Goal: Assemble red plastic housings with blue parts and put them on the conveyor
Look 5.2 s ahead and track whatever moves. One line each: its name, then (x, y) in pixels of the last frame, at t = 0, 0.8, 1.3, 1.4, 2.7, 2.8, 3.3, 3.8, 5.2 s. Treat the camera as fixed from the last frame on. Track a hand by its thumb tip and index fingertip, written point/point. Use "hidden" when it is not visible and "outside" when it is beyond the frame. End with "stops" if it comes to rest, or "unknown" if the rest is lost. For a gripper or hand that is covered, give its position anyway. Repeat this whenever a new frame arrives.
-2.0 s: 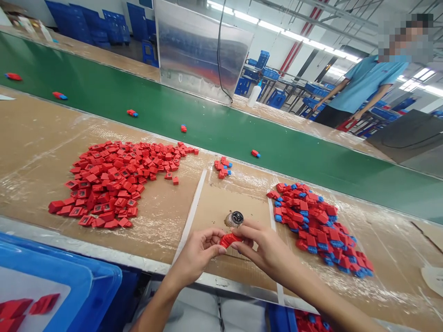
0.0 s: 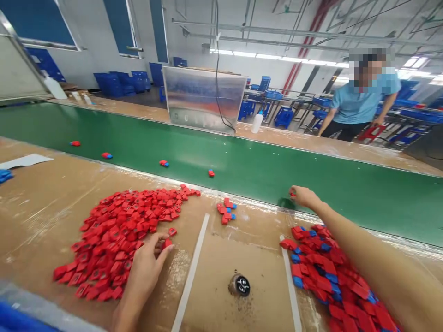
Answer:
red plastic housing: (167, 243) (194, 301) (202, 289) (202, 290) (212, 305) (214, 307) (228, 314) (230, 322) hidden
red and blue plastic part: hidden (286, 315) (274, 305) (267, 296) (252, 303) (252, 302) (252, 299) (239, 328) hidden
left hand: (172, 244)/(171, 239) (198, 285)/(205, 289) (205, 295)/(210, 285) (210, 302)/(212, 285) (219, 316)/(218, 304) (220, 318)/(219, 306) (233, 331)/(234, 314) outside/(237, 322) (181, 223)/(177, 211)

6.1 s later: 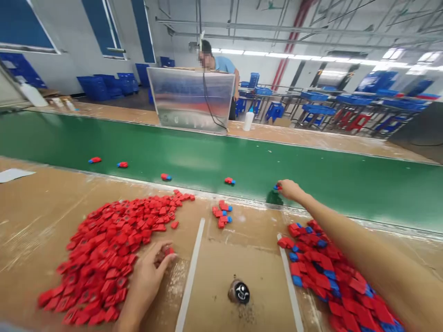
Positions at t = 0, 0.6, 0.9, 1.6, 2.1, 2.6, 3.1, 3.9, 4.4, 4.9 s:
red plastic housing: (168, 251) (175, 296) (182, 292) (184, 296) (185, 298) outside outside outside hidden hidden
red and blue plastic part: (278, 187) (266, 247) (268, 254) (258, 304) (256, 304) (253, 302) (247, 329) (240, 330) hidden hidden
red and blue plastic part: (230, 182) (230, 182) (230, 182) (230, 182) (230, 182) (230, 182) (230, 182) (230, 182) (230, 182) (290, 190)
left hand: (173, 254)/(172, 246) (179, 295)/(183, 278) (181, 290)/(189, 275) (187, 301)/(191, 295) (191, 303)/(190, 295) outside/(235, 328) outside outside/(240, 324) (175, 227)/(171, 221) (169, 241)/(167, 243)
right hand: (275, 192)/(275, 187) (266, 242)/(260, 234) (269, 248)/(263, 241) (263, 308)/(256, 298) (260, 310)/(253, 306) (259, 321)/(251, 307) outside outside (391, 262)/(380, 258) (286, 188)/(286, 185)

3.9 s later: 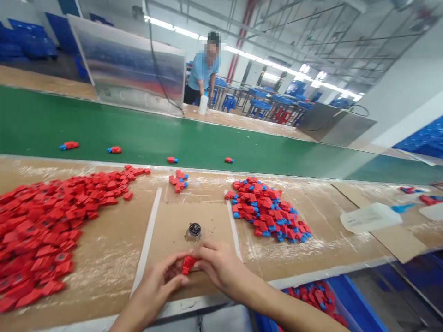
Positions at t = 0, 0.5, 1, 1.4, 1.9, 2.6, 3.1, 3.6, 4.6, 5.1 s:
red plastic housing: hidden hidden (117, 217) (126, 233) (146, 248) (174, 263) (181, 257) (183, 262) (183, 265) hidden
red and blue plastic part: (229, 160) (229, 160) (237, 164) (236, 170) (222, 226) (205, 232) (205, 228) (195, 249) (191, 261) hidden
left hand: (186, 275)/(191, 255) (125, 199)/(120, 196) (120, 214)/(117, 217) (133, 230)/(138, 231) (153, 250)/(153, 235) (175, 269)/(177, 254) (183, 262)/(184, 252) (185, 267)/(189, 259) (187, 271)/(192, 256) (134, 196)/(129, 194)
right hand: (202, 257)/(194, 258) (283, 191)/(280, 192) (231, 161)/(232, 159) (231, 173)/(232, 174) (218, 232)/(216, 226) (204, 236)/(202, 233) (203, 232)/(200, 230) (194, 254)/(189, 248) (193, 264)/(187, 265) (284, 198)/(281, 197)

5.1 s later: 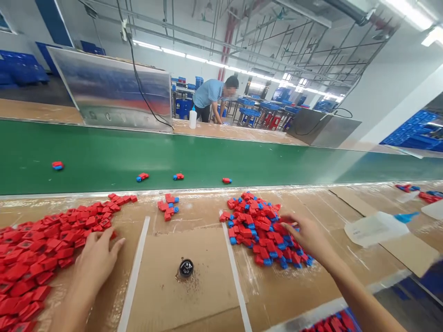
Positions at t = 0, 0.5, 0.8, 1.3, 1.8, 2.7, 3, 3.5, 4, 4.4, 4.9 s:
red plastic housing: hidden (102, 264) (110, 284) (141, 302) (160, 305) (172, 316) (172, 321) (170, 329) (214, 279) hidden hidden
red and blue plastic part: (226, 181) (231, 184) (229, 185) (202, 273) (198, 276) (181, 302) (180, 310) (177, 323) (227, 274) hidden hidden
left hand: (118, 234)/(114, 230) (109, 263)/(110, 258) (118, 283)/(119, 274) (150, 308)/(145, 293) (166, 313)/(163, 292) (175, 327)/(178, 308) (176, 331)/(181, 307) outside/(184, 319) (170, 318)/(169, 276) (107, 238)/(91, 229) (94, 248)/(95, 250)
right hand: (284, 219)/(280, 216) (225, 183)/(225, 179) (227, 187)/(226, 187) (206, 278)/(199, 268) (199, 281)/(195, 277) (184, 307)/(178, 300) (182, 315)/(175, 308) (180, 325)/(173, 330) (227, 279)/(222, 272) (271, 209)/(269, 206) (219, 177)/(221, 174)

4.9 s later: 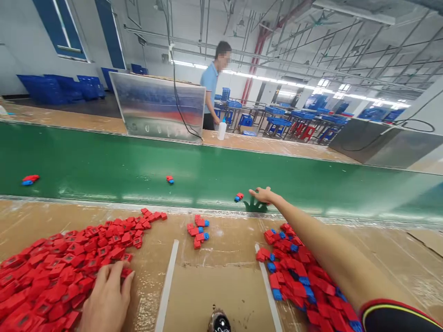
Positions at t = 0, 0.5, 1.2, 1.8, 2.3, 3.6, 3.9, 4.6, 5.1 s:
red plastic housing: (127, 271) (132, 284) (149, 322) outside outside outside outside outside outside
red and blue plastic part: hidden hidden (241, 254) (246, 259) (246, 301) (243, 296) (246, 296) outside outside
red and blue plastic part: (239, 197) (233, 213) (232, 230) stops
left hand: (127, 267)/(128, 267) (134, 283)/(135, 276) outside/(168, 306) outside/(154, 330) outside outside outside outside outside
right hand: (252, 195)/(255, 192) (229, 219)/(231, 213) (247, 279)/(234, 269) (251, 287)/(241, 275) outside outside/(234, 328) outside/(235, 318) outside outside

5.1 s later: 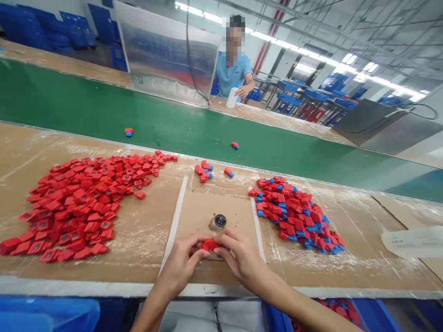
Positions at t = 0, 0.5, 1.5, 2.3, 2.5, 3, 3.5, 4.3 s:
red plastic housing: hidden (135, 191) (151, 214) (164, 227) (164, 227) (165, 228) (191, 234) (206, 246)
red and blue plastic part: (235, 146) (235, 146) (249, 154) (228, 225) (225, 226) (223, 226) (226, 222) (215, 241)
left hand: (210, 251)/(216, 245) (138, 187)/(134, 183) (154, 212)/(157, 205) (167, 231)/(170, 223) (166, 231)/(171, 222) (167, 231)/(171, 222) (193, 240)/(193, 229) (210, 254)/(215, 242)
right hand: (215, 248)/(209, 251) (301, 190)/(298, 191) (248, 155)/(247, 156) (229, 229)/(226, 223) (227, 230)/(223, 227) (225, 228)/(221, 231) (228, 225)/(223, 221) (217, 245)/(212, 240)

